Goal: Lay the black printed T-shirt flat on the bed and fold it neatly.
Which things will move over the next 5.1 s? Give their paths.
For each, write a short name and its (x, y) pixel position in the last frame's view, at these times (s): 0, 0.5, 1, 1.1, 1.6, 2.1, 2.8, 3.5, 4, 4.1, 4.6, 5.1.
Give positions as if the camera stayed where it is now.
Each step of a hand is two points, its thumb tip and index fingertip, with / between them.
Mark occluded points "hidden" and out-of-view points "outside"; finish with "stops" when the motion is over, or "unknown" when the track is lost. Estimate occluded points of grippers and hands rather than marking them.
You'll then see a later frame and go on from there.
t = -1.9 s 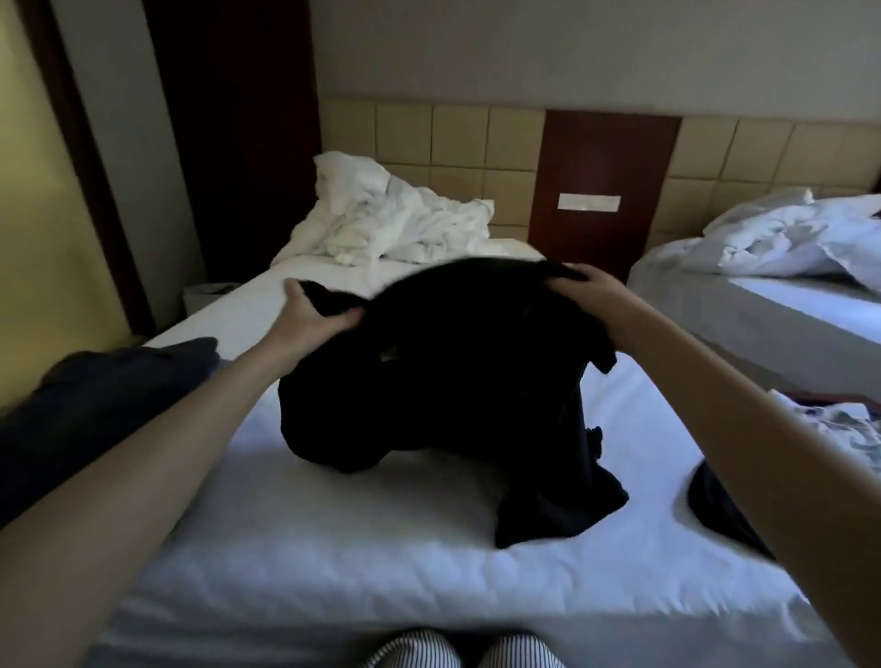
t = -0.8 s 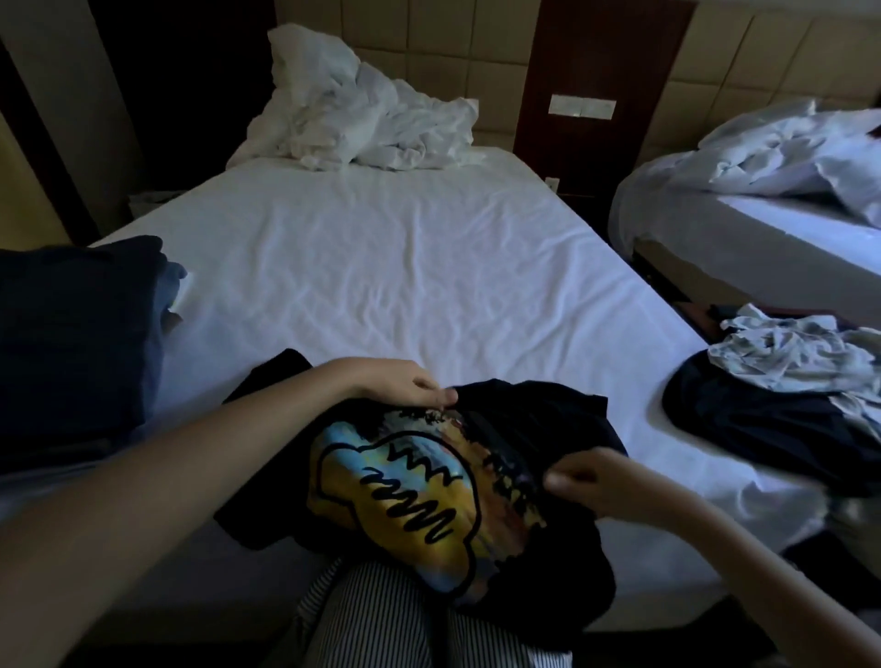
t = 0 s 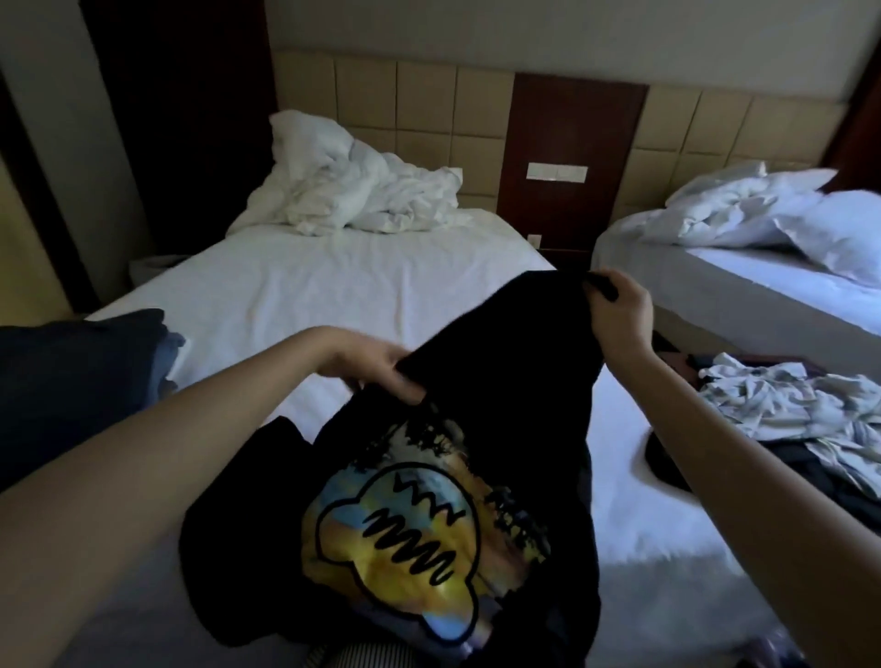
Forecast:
black printed T-shirt: (440, 496) (443, 508) (480, 493) (476, 508) (476, 518) (406, 390) (210, 419) (291, 398) (354, 410) (359, 411) (347, 422) (358, 400)
left hand: (427, 394)/(431, 389) (342, 445)/(327, 441) (373, 424)/(354, 436) (362, 510)/(323, 527) (335, 436)/(336, 441) (294, 207)/(324, 197) (6, 123)/(52, 146) (147, 149)/(179, 183) (247, 158)/(273, 161) (255, 207)/(252, 216) (237, 251)/(220, 243) (215, 182)/(210, 186)
right hand: (589, 281)/(579, 276) (638, 337)/(632, 333) (430, 415)/(422, 371) (409, 429)/(383, 403) (362, 439)/(376, 428) (425, 253)/(431, 250) (395, 236)/(431, 231) (493, 161)/(479, 163) (553, 165)/(529, 170) (550, 172)/(525, 186) (500, 257)/(518, 259) (513, 243)/(541, 234)

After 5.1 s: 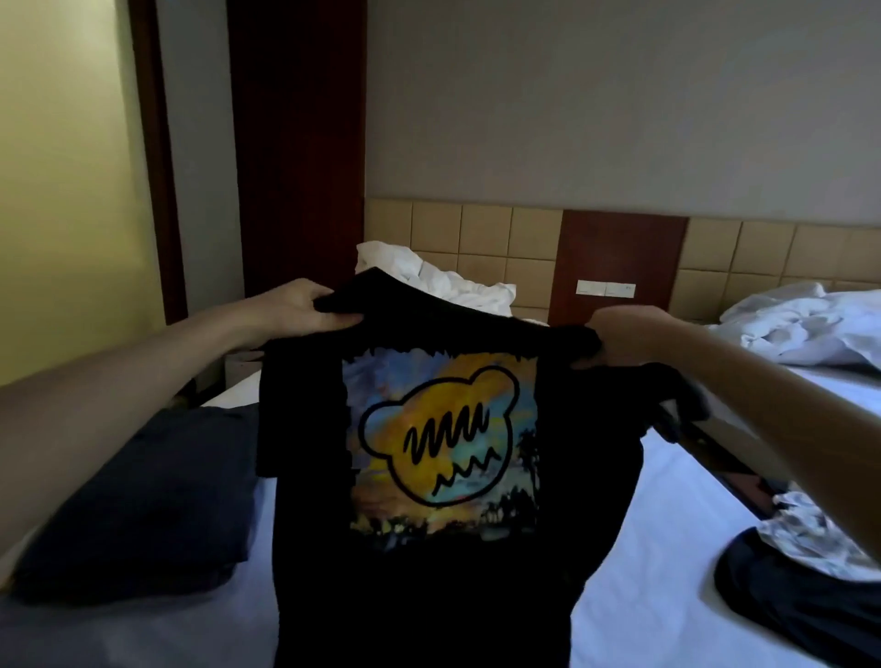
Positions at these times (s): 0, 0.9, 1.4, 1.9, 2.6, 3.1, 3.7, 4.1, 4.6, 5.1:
black printed T-shirt: (443, 489) (475, 432) (488, 461) (491, 424) (490, 445) (497, 472) (497, 493) (499, 506) (492, 507) (496, 501)
left hand: (365, 323)/(360, 325) (411, 300)/(414, 305) (413, 385)/(408, 380) (430, 344)/(423, 340) (408, 500)/(425, 470) (423, 536)/(428, 512) (410, 541)/(413, 539) (422, 571)/(418, 566) (393, 536)/(394, 526) (391, 465)/(365, 462)
right hand: (570, 367)/(593, 361) (616, 307)/(609, 314) (599, 392)/(599, 383) (582, 343)/(573, 334) (560, 507)/(545, 482) (602, 567)/(600, 542) (610, 568)/(606, 568) (623, 605)/(614, 600) (576, 607)/(554, 566) (382, 606)/(387, 589)

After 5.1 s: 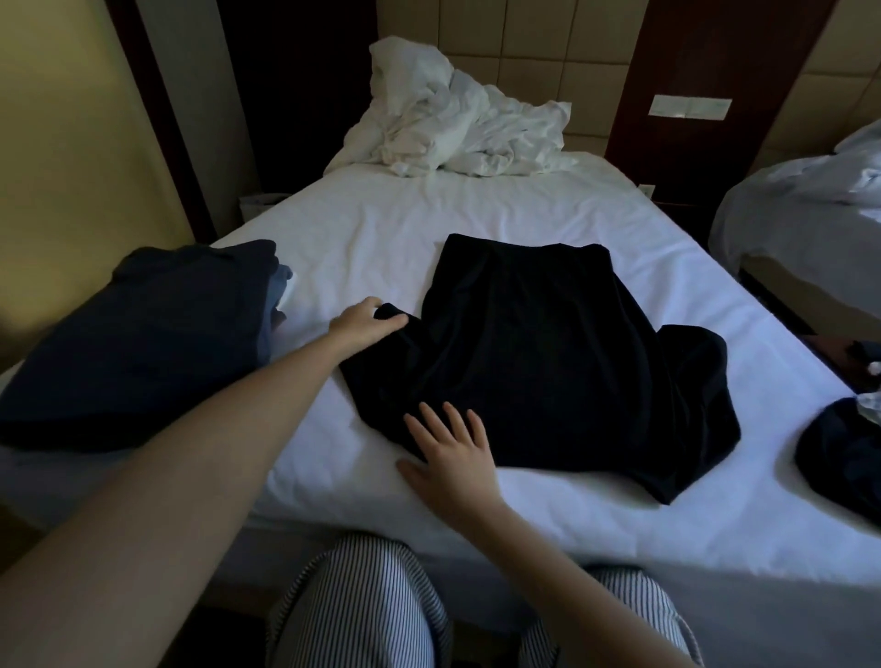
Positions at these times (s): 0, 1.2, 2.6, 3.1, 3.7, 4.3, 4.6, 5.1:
left hand: (412, 317)/(384, 313) (339, 314)/(337, 316) (564, 404)/(557, 370) (744, 379)/(688, 345) (576, 339)/(565, 320) (576, 363)/(576, 360) (530, 360)/(551, 352) (532, 349)/(555, 354)
right hand: (403, 464)/(410, 444) (406, 477)/(416, 459) (656, 451)/(661, 419) (707, 452)/(716, 435) (681, 460)/(712, 434) (668, 462)/(676, 428) (678, 458)/(674, 418) (676, 457)/(673, 442)

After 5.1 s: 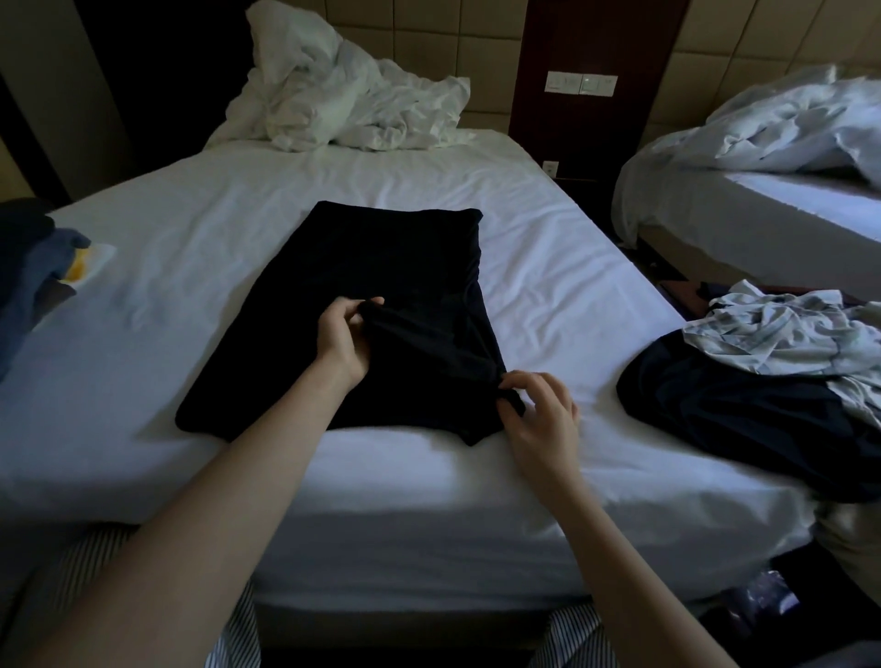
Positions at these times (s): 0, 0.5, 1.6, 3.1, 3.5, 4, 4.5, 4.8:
black printed T-shirt: (365, 324) (374, 322) (362, 325) (331, 389) (362, 356) (376, 383) (354, 354) (351, 350)
left hand: (362, 303)/(382, 305) (433, 294)/(423, 302) (252, 431)/(282, 378) (162, 278)/(178, 291) (270, 235)/(267, 242) (286, 273)/(270, 288) (193, 346)/(197, 369) (213, 387)/(205, 416)
right hand: (501, 398)/(499, 384) (484, 400)/(476, 369) (477, 441)/(473, 383) (518, 244)/(504, 272) (471, 211)/(467, 227) (457, 265)/(458, 267) (505, 359)/(508, 381) (485, 408)/(493, 406)

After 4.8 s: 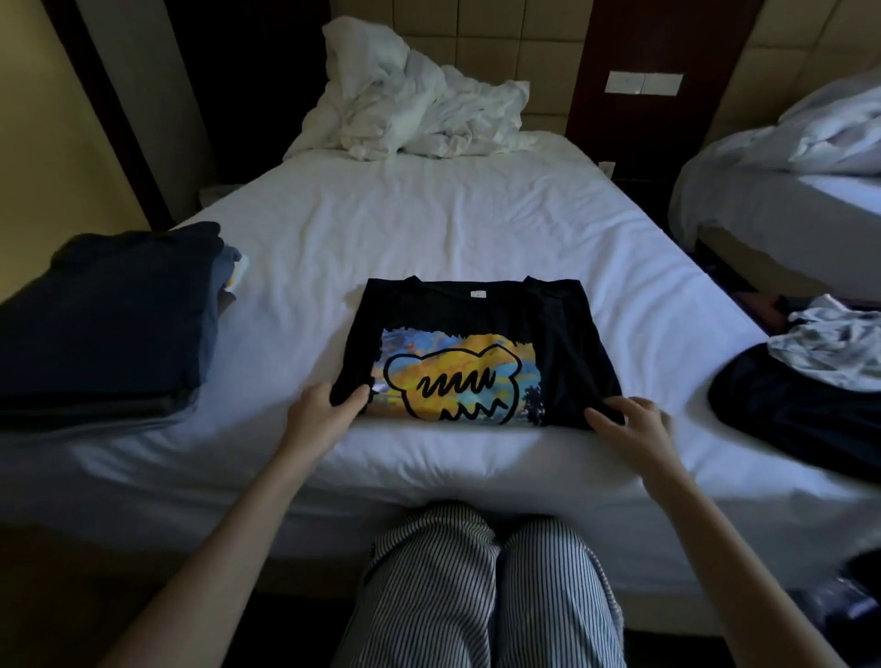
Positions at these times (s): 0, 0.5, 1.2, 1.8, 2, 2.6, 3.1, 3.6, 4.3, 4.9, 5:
black printed T-shirt: (472, 355) (465, 377) (476, 396) (567, 379) (567, 392) (570, 398) (568, 398) (561, 390) (553, 401) (368, 343) (313, 328)
left hand: (368, 382)/(353, 405) (335, 403)/(325, 392) (362, 391)/(370, 379) (653, 487)/(627, 441) (634, 398)/(614, 389) (614, 330)/(580, 328) (607, 339)/(609, 333) (583, 406)/(587, 365) (541, 358)/(515, 349) (341, 273)/(348, 256) (286, 259)/(295, 244)
right hand: (587, 410)/(591, 409) (595, 426)/(613, 422) (564, 432)/(580, 381) (698, 426)/(696, 405) (643, 396)/(633, 373) (607, 460)/(621, 409) (634, 470)/(632, 421) (569, 393)/(589, 360) (570, 373)/(587, 367) (433, 297)/(424, 289) (381, 284)/(373, 271)

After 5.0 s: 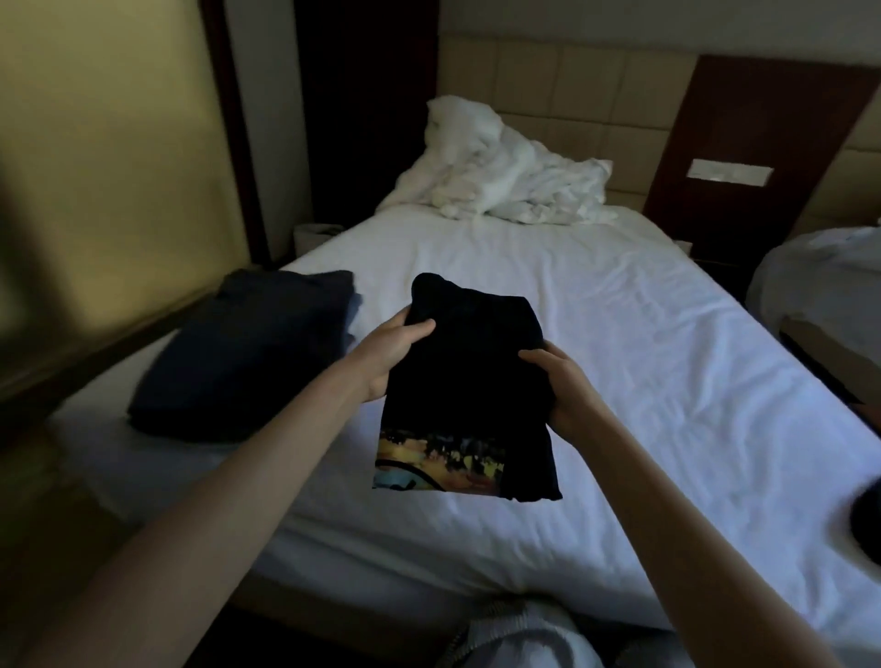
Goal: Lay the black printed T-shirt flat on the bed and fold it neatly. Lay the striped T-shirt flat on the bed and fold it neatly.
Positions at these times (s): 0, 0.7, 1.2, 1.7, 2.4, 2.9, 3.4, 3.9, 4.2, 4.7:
black printed T-shirt: (468, 393) (275, 340) (266, 346) (259, 345) hidden hidden hidden hidden hidden hidden
left hand: (436, 321)/(438, 306) (298, 303)/(295, 280) (289, 315)/(286, 294) (429, 358)/(430, 361) (806, 523)/(782, 501) (785, 478)/(769, 467) (780, 467)/(774, 468) (778, 440)/(775, 462) (753, 461)/(761, 477) (576, 399)/(580, 415)
right hand: (517, 354)/(507, 340) (238, 352)/(288, 311) (264, 384)/(294, 338) (455, 390)/(452, 366) outside outside outside (730, 518)/(735, 531) (826, 506)/(814, 505) outside

